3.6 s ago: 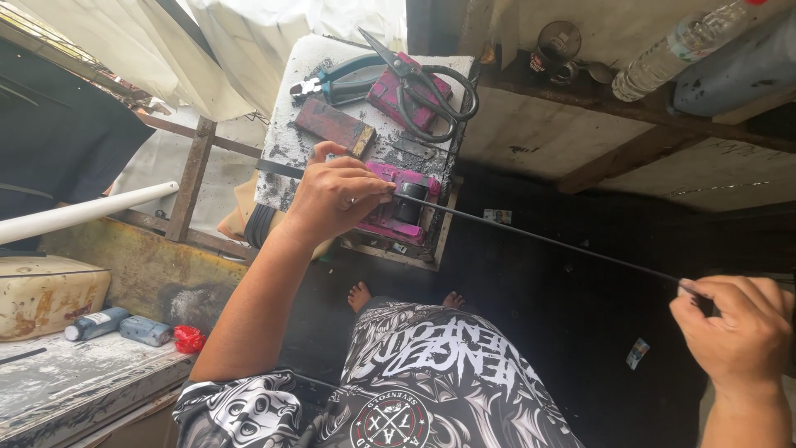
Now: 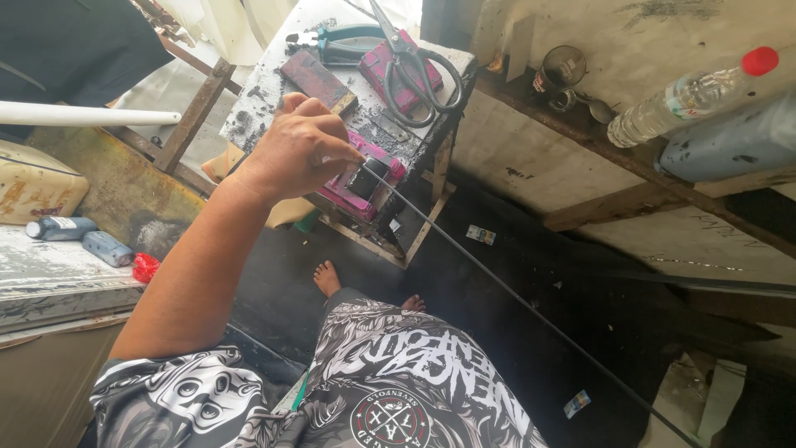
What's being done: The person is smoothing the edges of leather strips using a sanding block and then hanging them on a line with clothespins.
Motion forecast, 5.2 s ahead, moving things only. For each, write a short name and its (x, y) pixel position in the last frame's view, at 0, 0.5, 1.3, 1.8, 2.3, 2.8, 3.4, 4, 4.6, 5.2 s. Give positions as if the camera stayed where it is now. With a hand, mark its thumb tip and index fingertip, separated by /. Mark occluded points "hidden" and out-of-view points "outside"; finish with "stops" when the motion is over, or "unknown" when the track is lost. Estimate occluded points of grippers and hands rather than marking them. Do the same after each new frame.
black leather strip: (535, 311) (558, 342) (572, 360) (542, 369) outside outside outside outside outside outside
left hand: (352, 162)/(359, 160) (393, 190)/(394, 190) (608, 265)/(601, 254) (745, 365)/(709, 332) outside outside outside outside outside outside

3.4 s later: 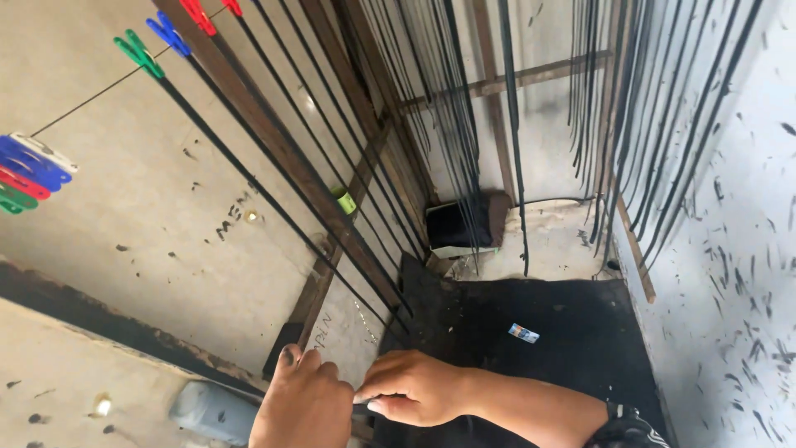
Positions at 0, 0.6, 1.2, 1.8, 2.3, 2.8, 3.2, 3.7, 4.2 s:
black leather strip: (361, 408) (446, 428) (457, 426) (488, 349) (541, 228) (593, 137) (617, 113) (638, 81) (688, 39)
left hand: (345, 398)/(336, 403) (378, 379)/(367, 391) (411, 368)/(400, 380) (397, 387)/(405, 377) (480, 182)/(483, 135) outside outside outside outside
right hand: (369, 401)/(353, 400) (385, 392)/(387, 392) (415, 369)/(428, 378) (462, 241)/(458, 234) (551, 123)/(553, 114) (612, 75)/(615, 75) (653, 50)/(655, 46) outside outside

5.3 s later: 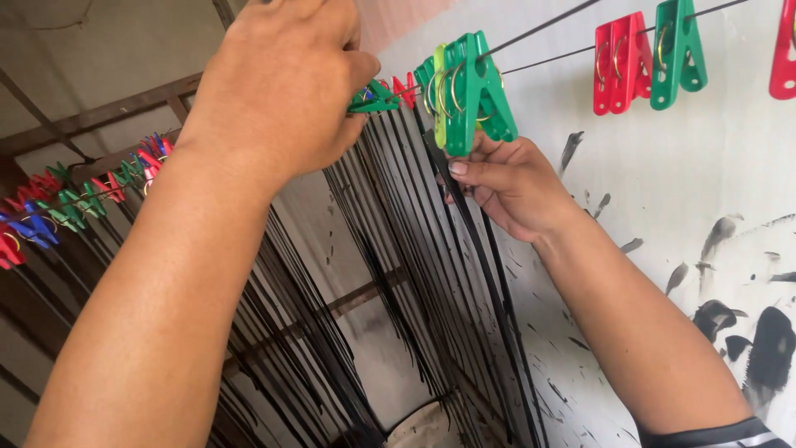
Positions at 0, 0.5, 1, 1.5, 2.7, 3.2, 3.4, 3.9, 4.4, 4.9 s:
black leather strip: (493, 289) (493, 290) (487, 284) (481, 277) (452, 273) (443, 283) (443, 281) (441, 285) (438, 288) (436, 294)
green clothespin: (376, 100) (387, 104) (396, 109) (398, 111) (379, 97) (371, 99) (366, 101) (367, 101) (360, 110) (360, 110)
left hand: (361, 123)/(347, 79) (352, 113)/(353, 85) (337, 85)/(341, 105) (351, 79)/(350, 100) (372, 80)/(375, 57) (362, 85)/(366, 60) (360, 84)/(362, 62) (357, 83)/(363, 65) (353, 71)/(349, 38) (322, 91)/(324, 80)
right hand: (453, 170)/(450, 150) (450, 164)/(445, 144) (443, 165)/(428, 135) (432, 142)/(421, 129) (449, 220)/(419, 219) (470, 304)/(444, 300) (480, 327)/(456, 329) (491, 358)/(473, 364) (491, 366)/(469, 378) (488, 377)/(472, 396)

